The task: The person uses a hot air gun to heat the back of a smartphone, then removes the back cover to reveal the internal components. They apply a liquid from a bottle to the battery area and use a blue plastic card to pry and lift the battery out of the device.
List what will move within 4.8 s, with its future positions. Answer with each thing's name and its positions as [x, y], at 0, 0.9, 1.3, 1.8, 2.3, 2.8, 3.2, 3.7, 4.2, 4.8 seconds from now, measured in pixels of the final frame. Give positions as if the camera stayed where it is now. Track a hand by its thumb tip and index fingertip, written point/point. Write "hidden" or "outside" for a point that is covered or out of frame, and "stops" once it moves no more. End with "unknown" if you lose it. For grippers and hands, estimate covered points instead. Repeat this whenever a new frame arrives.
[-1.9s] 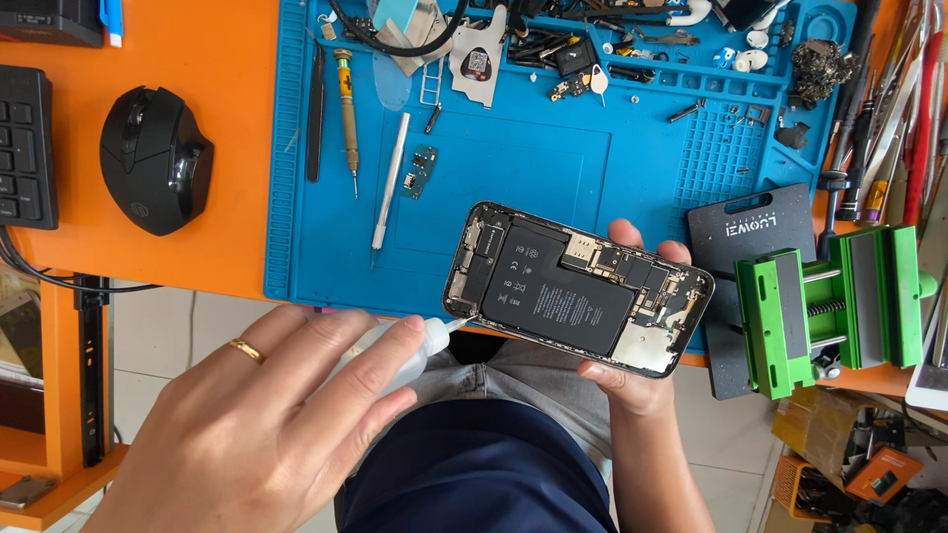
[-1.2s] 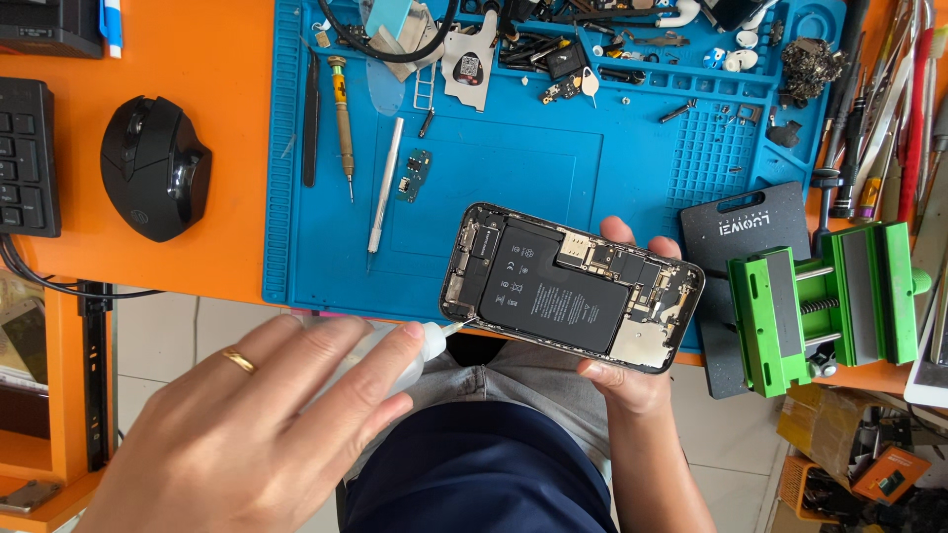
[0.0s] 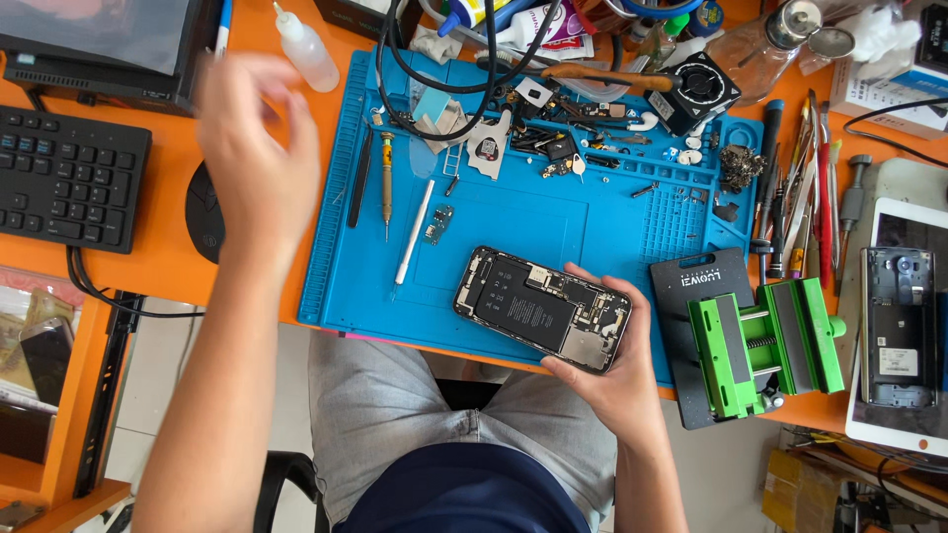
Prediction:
opened smartphone with black battery: [542, 309] [543, 303] [547, 301] [552, 306] [552, 305] [557, 303] stops
light blue pry card with metal edge: [430, 110] [437, 117] [410, 188] [508, 346] [525, 347] [556, 354] [559, 353] [560, 354] [566, 356] [553, 352]
left hand: [289, 101]/[296, 91] [440, 108]/[421, 102] [423, 186]/[411, 174] [500, 358]/[504, 345] [513, 360]/[517, 345] [539, 366]/[546, 354] [543, 364]/[551, 353] [544, 364]/[552, 353] [549, 369]/[556, 359] [539, 358]/[544, 348]
right hand: [544, 364]/[600, 291] [547, 358]/[596, 283] [549, 356]/[601, 288] [565, 367]/[615, 288] [562, 367]/[614, 288] [564, 363]/[617, 290] [565, 361]/[618, 290] [567, 360]/[618, 291] [568, 359]/[619, 291] [560, 358]/[618, 299]

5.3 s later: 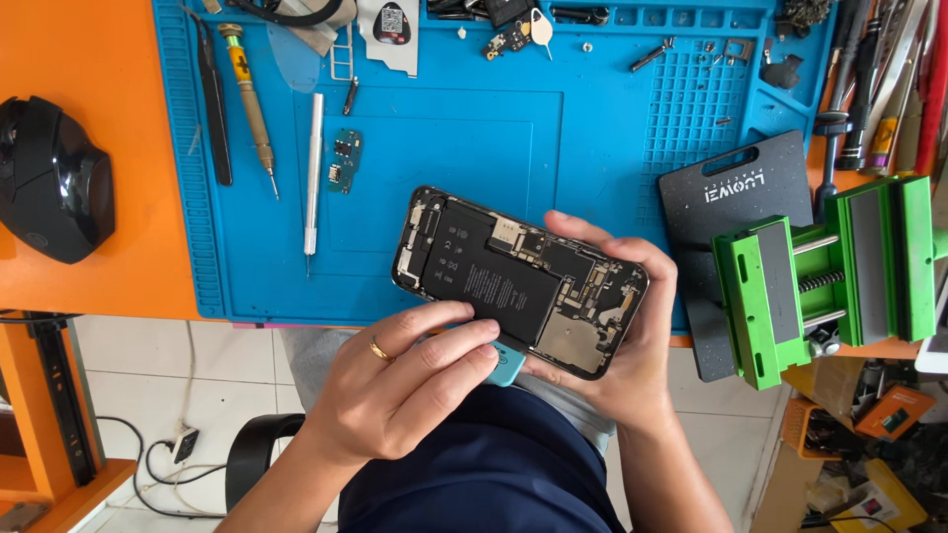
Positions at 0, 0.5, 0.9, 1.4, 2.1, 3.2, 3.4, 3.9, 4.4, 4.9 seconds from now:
opened smartphone with black battery: [518, 281] [503, 291] [502, 289] [504, 289] [503, 291] [497, 293] stops
light blue pry card with metal edge: [504, 361] [492, 375] [489, 373] [490, 374] [489, 377] [482, 380] stops
left hand: [484, 365]/[489, 358] [469, 390]/[478, 377] [468, 386]/[471, 375] [470, 384]/[473, 375] [466, 384]/[473, 375] [455, 395]/[465, 380] stops
right hand: [526, 371]/[606, 261] [512, 385]/[593, 271] [510, 383]/[593, 274] [513, 383]/[596, 270] [511, 388]/[597, 269] [501, 404]/[595, 274] [499, 405]/[597, 272] [496, 414]/[594, 273] stops

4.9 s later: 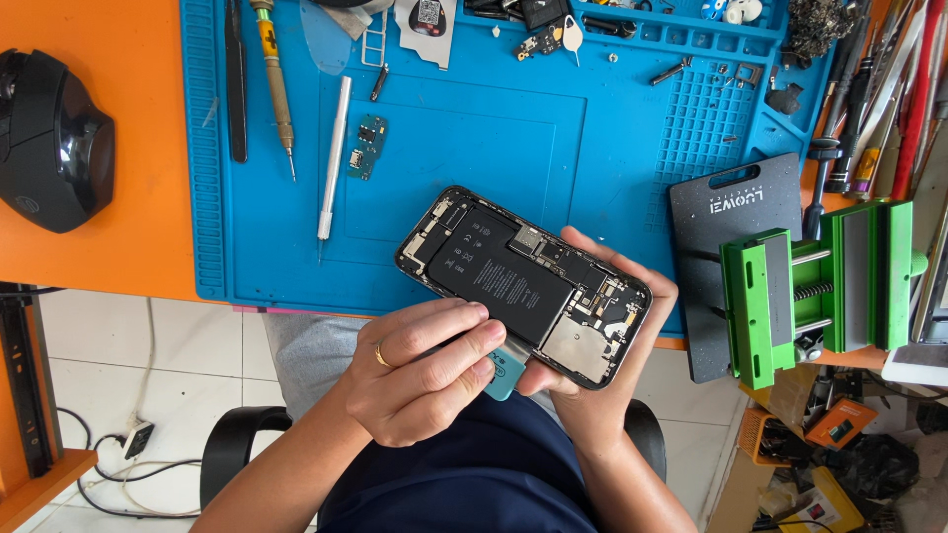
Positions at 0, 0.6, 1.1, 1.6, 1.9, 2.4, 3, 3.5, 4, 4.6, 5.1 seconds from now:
light blue pry card with metal edge: [504, 370] [502, 372] [503, 371] [502, 370] [502, 371] [499, 373] [489, 374] stops
right hand: [524, 405]/[615, 272] [523, 402]/[614, 274] [524, 403]/[613, 274] [524, 402]/[614, 273] [526, 403]/[613, 276] [522, 402]/[611, 276] [510, 407]/[615, 285] [511, 412]/[616, 280] stops

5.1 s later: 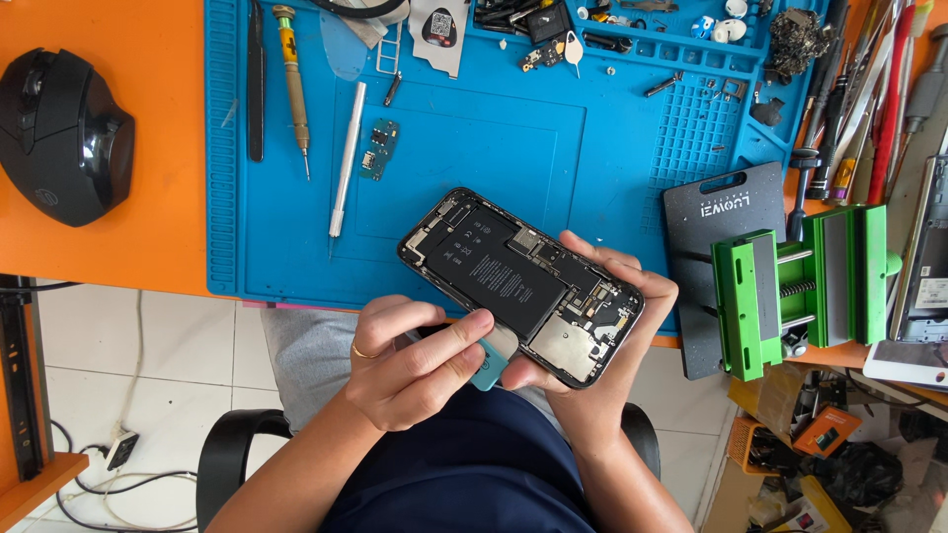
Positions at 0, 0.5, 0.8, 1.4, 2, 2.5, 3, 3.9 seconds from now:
opened smartphone with black battery: [521, 289] [521, 287] [523, 287] [522, 286] [523, 287] [525, 279] [526, 278] [570, 176]
light blue pry card with metal edge: [490, 361] [492, 359] [494, 358] [495, 359] [497, 360] [516, 351] [524, 349] [466, 197]
left hand: [474, 365]/[479, 359] [479, 363]/[482, 358] [478, 364]/[483, 358] [481, 359]/[483, 357] [477, 358]/[483, 358] [490, 353]/[501, 348] [501, 343]/[507, 346] [511, 182]/[471, 202]
right hand: [514, 397]/[607, 279] [517, 395]/[609, 276] [519, 392]/[610, 277] [524, 391]/[612, 276] [523, 381]/[611, 275] [546, 375]/[611, 267] [555, 366]/[608, 267] [580, 196]/[626, 179]

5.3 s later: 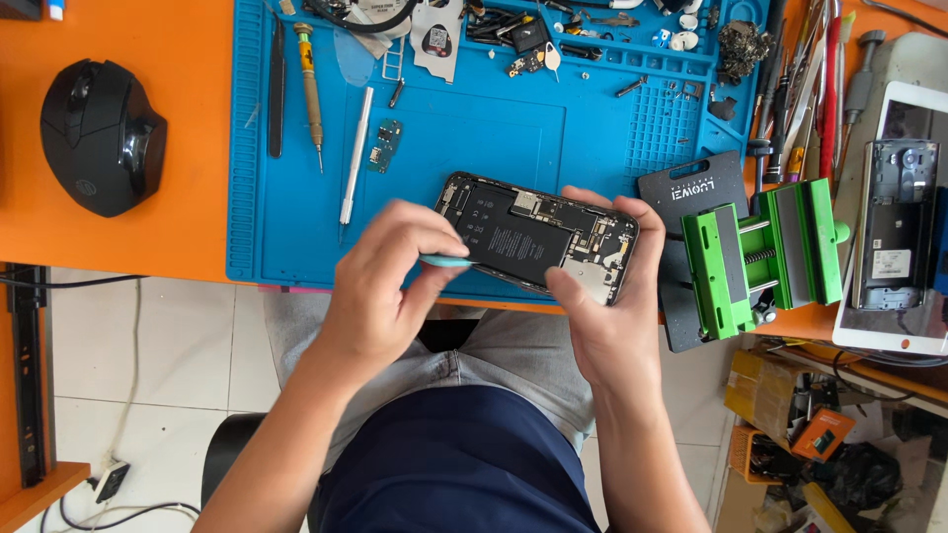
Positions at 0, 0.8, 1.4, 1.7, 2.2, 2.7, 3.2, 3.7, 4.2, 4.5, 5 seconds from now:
opened smartphone with black battery: [536, 240] [527, 235] [520, 230] [519, 231] [514, 231] [516, 222] [516, 217] [518, 213] [517, 209] [524, 197] [509, 210]
light blue pry card with metal edge: [444, 261] [465, 270] [488, 274] [482, 280] [490, 281] [492, 264] [497, 254] [502, 245] [502, 243] [510, 234] [478, 247]
left hand: [463, 261]/[465, 261] [451, 276]/[468, 263] [472, 272]/[491, 264] [469, 283]/[484, 276] [476, 284]/[489, 273] [486, 267]/[494, 264] [490, 252]/[499, 250] [493, 242]/[503, 237] [496, 240]/[504, 234] [501, 235]/[513, 216] outside
right hand: [555, 282]/[621, 213] [526, 297]/[595, 210] [526, 283]/[556, 204] [530, 282]/[547, 204] [523, 289]/[530, 202] [542, 275]/[547, 213] [538, 268]/[551, 209] [546, 263]/[554, 203] [543, 261]/[544, 197] [562, 254]/[517, 224] [589, 263]/[504, 261]

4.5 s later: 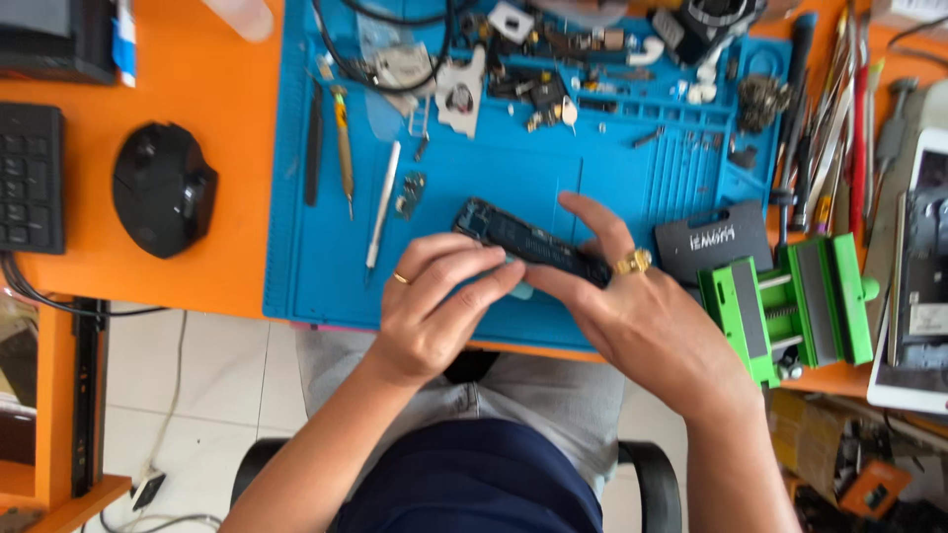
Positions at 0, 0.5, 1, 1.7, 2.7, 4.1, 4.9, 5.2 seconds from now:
opened smartphone with black battery: [536, 247] [522, 258] [514, 269] [509, 275] [519, 266] [510, 273] [509, 287] [490, 291]
small translucent squeeze bottle: [240, 13] [240, 13] [259, 62] [376, 236] [372, 296] [395, 289] [216, 14] [216, 14]
light blue pry card with metal edge: [518, 286] [491, 293] [485, 319] [478, 326] hidden hidden [465, 292] [429, 293]
left hand: [510, 287]/[522, 270] [242, 31]/outside [287, 92]/[282, 25] [387, 265]/[403, 215] [414, 318]/[385, 244] [384, 315]/[420, 252] [212, 49]/outside [450, 303]/[430, 301]
right hand: [573, 303]/[528, 273] [601, 311]/[515, 309] [540, 324]/[503, 326] [540, 325]/[494, 307] [474, 307]/[568, 242] [448, 330]/[557, 250] [467, 353]/[534, 252] [440, 348]/[525, 259]

